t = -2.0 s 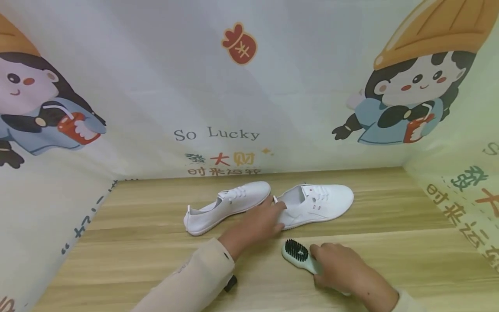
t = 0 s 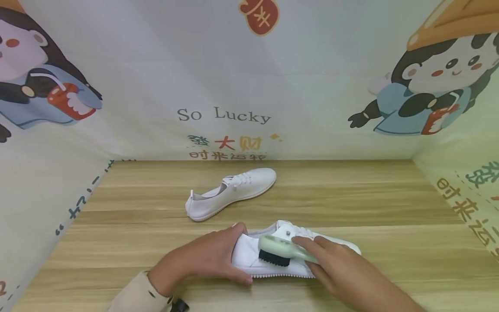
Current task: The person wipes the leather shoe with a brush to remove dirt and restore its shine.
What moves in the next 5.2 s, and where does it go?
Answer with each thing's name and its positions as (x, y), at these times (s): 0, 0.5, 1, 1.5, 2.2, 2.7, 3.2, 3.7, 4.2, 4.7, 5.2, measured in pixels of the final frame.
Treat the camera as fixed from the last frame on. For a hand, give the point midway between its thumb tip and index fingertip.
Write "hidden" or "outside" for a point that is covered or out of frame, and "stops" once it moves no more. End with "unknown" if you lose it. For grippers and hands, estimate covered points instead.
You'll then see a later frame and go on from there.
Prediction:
pale green shoe brush: (293, 252) (275, 253) (270, 255) (290, 255) (278, 259) (284, 257) (299, 257) (278, 260) (279, 260) (296, 256) (292, 258)
right hand: (290, 245) (273, 246) (266, 250) (286, 246) (274, 252) (280, 250) (293, 251) (275, 254) (276, 252) (291, 249) (287, 250)

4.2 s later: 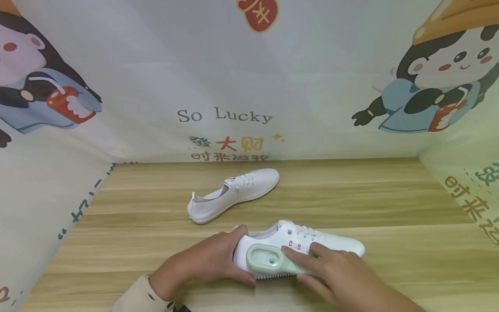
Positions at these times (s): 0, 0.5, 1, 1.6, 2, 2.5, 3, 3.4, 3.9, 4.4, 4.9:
pale green shoe brush: (283, 263) (300, 259) (296, 260) (288, 261) (303, 258) (316, 258) (303, 259) (292, 261) (283, 259) (294, 256) (298, 256)
right hand: (279, 255) (295, 252) (291, 253) (284, 253) (297, 252) (310, 252) (297, 251) (287, 254) (280, 254) (289, 250) (293, 248)

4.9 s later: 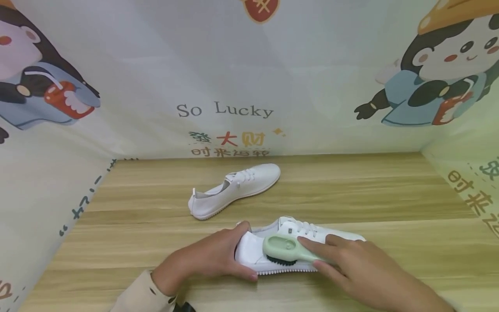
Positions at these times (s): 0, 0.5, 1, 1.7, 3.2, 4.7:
pale green shoe brush: (299, 252) (280, 254) (277, 251) (295, 251) (299, 253) (299, 250)
right hand: (295, 244) (275, 248) (273, 246) (289, 246) (294, 250) (294, 245)

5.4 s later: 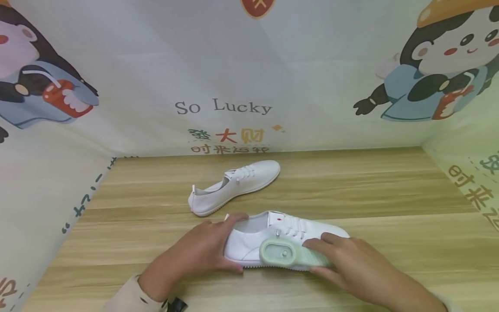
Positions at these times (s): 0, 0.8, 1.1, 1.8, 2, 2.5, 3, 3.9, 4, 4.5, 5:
pale green shoe brush: (297, 256) (305, 252) (293, 253) (317, 255) (316, 256) (313, 255) (313, 256) (316, 257) (312, 256) (306, 256) (288, 254)
right hand: (296, 250) (303, 246) (292, 247) (315, 249) (314, 251) (310, 249) (309, 251) (313, 250) (309, 250) (301, 247) (285, 247)

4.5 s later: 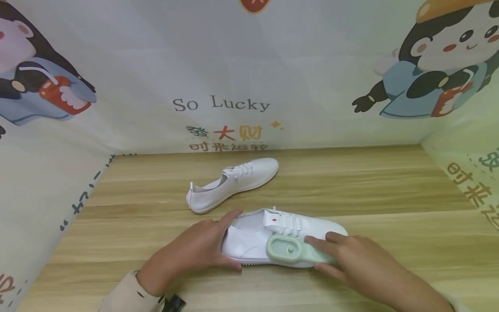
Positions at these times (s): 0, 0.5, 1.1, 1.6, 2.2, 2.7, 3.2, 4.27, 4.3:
pale green shoe brush: (303, 253) (285, 252) (262, 252) (295, 253) (309, 258) (288, 263) (293, 260) (309, 256) (310, 256)
left hand: (236, 232) (237, 231) (235, 232) (236, 231) (237, 234) (237, 238) (236, 239) (237, 244) (238, 244)
right hand: (299, 245) (283, 245) (262, 246) (293, 246) (304, 252) (284, 255) (290, 254) (308, 251) (308, 252)

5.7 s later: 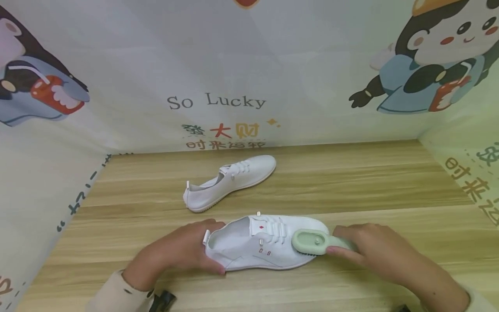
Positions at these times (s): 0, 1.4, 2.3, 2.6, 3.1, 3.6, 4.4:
pale green shoe brush: (328, 244) (331, 251) (336, 230) (338, 241) (321, 239) (322, 231) (335, 242)
right hand: (319, 243) (322, 249) (322, 229) (324, 240) (311, 237) (312, 227) (323, 238)

